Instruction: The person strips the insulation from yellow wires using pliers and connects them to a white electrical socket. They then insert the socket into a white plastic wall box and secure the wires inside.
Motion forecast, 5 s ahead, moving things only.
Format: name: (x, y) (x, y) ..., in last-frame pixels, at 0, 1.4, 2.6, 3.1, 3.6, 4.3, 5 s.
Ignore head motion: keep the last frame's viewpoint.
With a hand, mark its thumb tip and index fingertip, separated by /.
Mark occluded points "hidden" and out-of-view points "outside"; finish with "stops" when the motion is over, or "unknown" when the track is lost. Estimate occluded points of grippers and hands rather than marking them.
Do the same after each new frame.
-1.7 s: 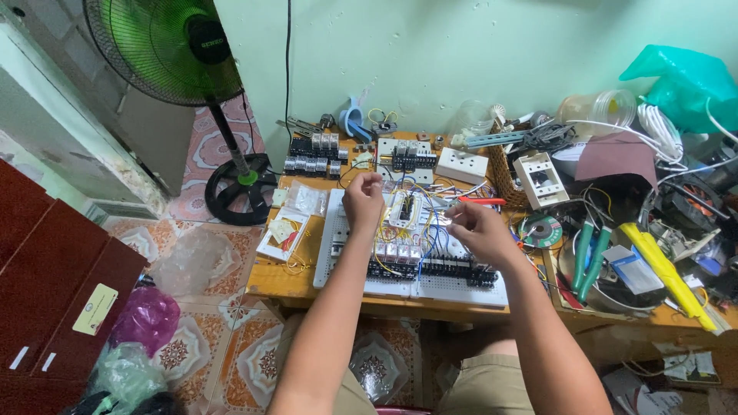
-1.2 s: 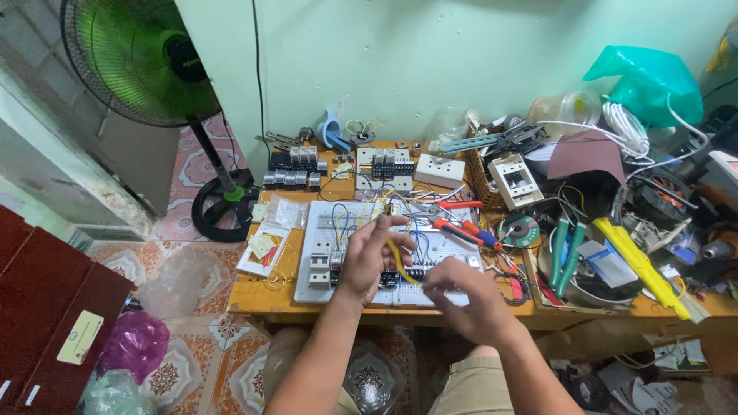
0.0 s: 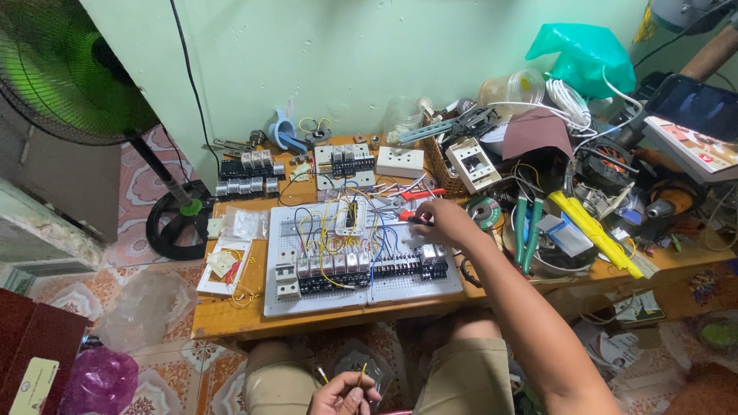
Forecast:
yellow wire piece: (361, 376) (355, 350) (380, 257) (379, 264) (382, 272) (380, 280) (365, 314)
red-handled pliers: (412, 206) (454, 277) (401, 281) (403, 292) (403, 300) (405, 304) (393, 326)
left hand: (362, 390)/(372, 384) (352, 357)/(363, 355) (378, 257)/(388, 259) (381, 268)/(385, 267) (384, 278)/(385, 280) (381, 288)/(386, 284) (384, 322)/(372, 314)
right hand: (413, 231)/(418, 222) (432, 305)/(437, 244) (394, 291)/(398, 233) (392, 305)/(395, 253) (392, 313)/(393, 262) (392, 319)/(391, 274) (385, 349)/(379, 298)

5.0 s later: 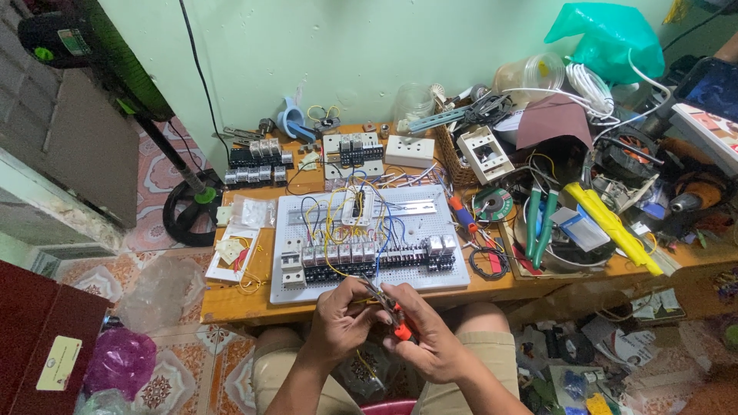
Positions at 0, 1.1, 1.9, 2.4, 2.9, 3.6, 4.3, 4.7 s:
yellow wire piece: (367, 304) (322, 289) (272, 339) (338, 308) (277, 330) (232, 354) (295, 334) (351, 340)
red-handled pliers: (394, 317) (363, 317) (366, 327) (371, 324) (331, 329) (268, 300) (412, 200) (400, 203)
left hand: (386, 313)/(374, 305) (317, 293)/(326, 293) (337, 311)/(339, 309) (361, 328)/(345, 306) (299, 319)/(290, 324) (206, 325)/(223, 311) (291, 312)/(304, 315) (331, 301)/(337, 298)
right hand: (387, 340)/(381, 288) (347, 336)/(338, 284) (358, 344)/(350, 291) (361, 344)/(357, 289) (317, 350)/(311, 295) (247, 294)/(251, 269) (406, 206)/(413, 183) (394, 213)/(402, 188)

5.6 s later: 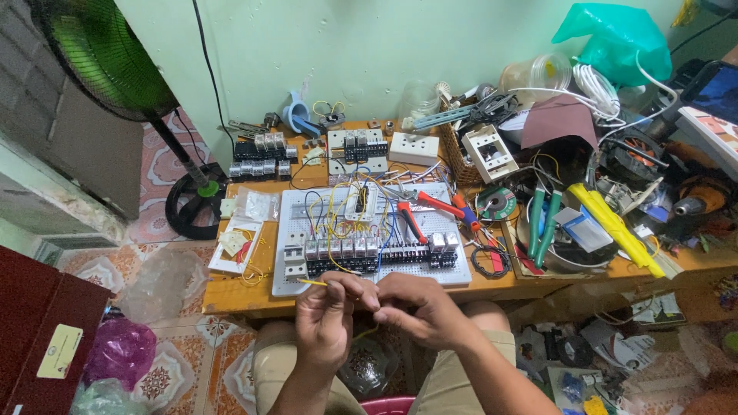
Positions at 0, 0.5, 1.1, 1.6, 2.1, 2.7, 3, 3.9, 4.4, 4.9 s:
yellow wire piece: (346, 309) (308, 185) (299, 235) (298, 236) (287, 237) stops
blue and orange screwdriver: (466, 212) (468, 211) (480, 183) (431, 192) (428, 196) (431, 191) (418, 194) stops
white socket plate with wires: (361, 202) (361, 202) (365, 200) (363, 195) (347, 175) (356, 167) stops
left hand: (336, 287)/(359, 296) (329, 186)/(327, 177) (358, 200)/(352, 195) (353, 201)/(352, 198) (332, 184)/(336, 177) (340, 180)/(339, 170) stops
right hand: (375, 316)/(372, 305) (468, 222)/(472, 206) (489, 188)/(485, 179) (439, 180)/(436, 188) (433, 184)/(433, 190) (435, 183)/(436, 184) (421, 185)/(424, 183) (412, 191)/(423, 183) (430, 185)/(426, 180) (425, 185)/(423, 185)

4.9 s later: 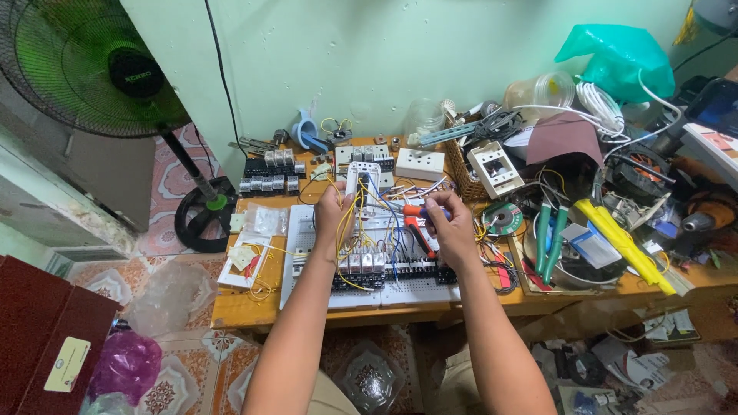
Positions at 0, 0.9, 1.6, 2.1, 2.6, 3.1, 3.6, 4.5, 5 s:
yellow wire piece: (295, 250) (295, 252) (301, 252) (291, 269) (237, 192) (273, 266) (307, 317) (298, 221) (337, 251)
blue and orange screwdriver: (422, 211) (425, 212) (415, 190) (423, 191) stops
white socket plate with wires: (362, 184) (365, 179) (380, 189) (392, 190) stops
left hand: (350, 196)/(351, 186) (350, 195)/(351, 183) (363, 199)/(363, 184) (355, 199)/(357, 196) (254, 195)/(237, 199) (270, 239)/(253, 233) (311, 293)/(301, 276) (331, 194)/(330, 189) (373, 212)/(372, 207)
right hand: (430, 201)/(428, 200) (428, 207)/(433, 196) (398, 183)/(400, 178) (407, 185)/(408, 187) (407, 185)/(408, 186) (406, 183)/(412, 192) (407, 183)/(412, 192) (404, 184)/(407, 187) (404, 183)/(406, 186)

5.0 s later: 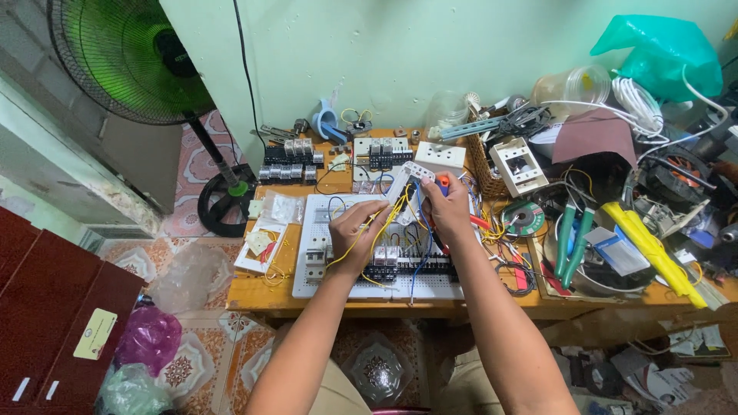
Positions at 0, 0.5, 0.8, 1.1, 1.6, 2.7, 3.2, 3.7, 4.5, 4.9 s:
left hand: (390, 207)/(389, 202) (393, 210)/(393, 206) (395, 211)/(395, 206) (396, 211)/(397, 206) (396, 211)/(397, 206) (397, 210)/(399, 208) (399, 212)/(401, 206) stops

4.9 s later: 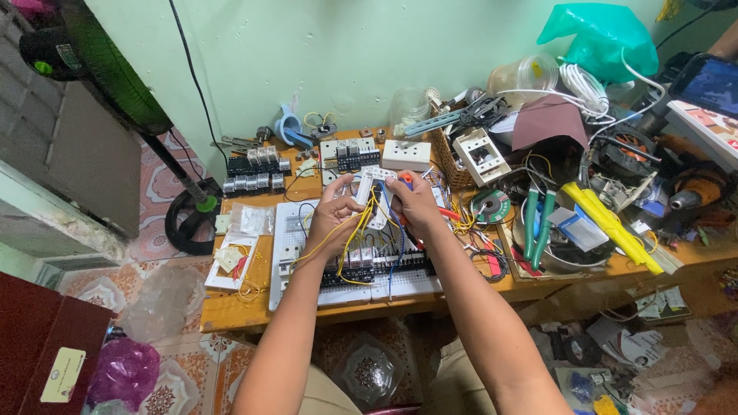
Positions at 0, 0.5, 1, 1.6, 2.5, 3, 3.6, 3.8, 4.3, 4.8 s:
yellow wire piece: (326, 237) (325, 231) (323, 243) (325, 259) (321, 264) (321, 266) (325, 273) (324, 273) (317, 232) (321, 232)
blue and orange screwdriver: (406, 182) (410, 179) (347, 204) (346, 201) (352, 198) (350, 197) (355, 192) (355, 192) (446, 193) (430, 221)
white socket plate with wires: (375, 188) (362, 185) (344, 179) stops
left hand: (374, 211)/(362, 212) (364, 206)/(359, 203) (331, 204)/(341, 206) (354, 202)/(348, 206) (356, 202)/(347, 197) (353, 200)/(349, 198) (350, 199)/(346, 197) (349, 198)/(346, 197) (338, 198)/(334, 196) (340, 201)/(329, 196)
right hand: (387, 178)/(391, 182) (392, 173)/(394, 172) (334, 213)/(337, 203) (357, 206)/(358, 206) (357, 207)/(358, 198) (356, 208)/(355, 200) (359, 206)/(357, 196) (358, 204)/(356, 195) (474, 157)/(443, 173) (460, 212)/(450, 210)

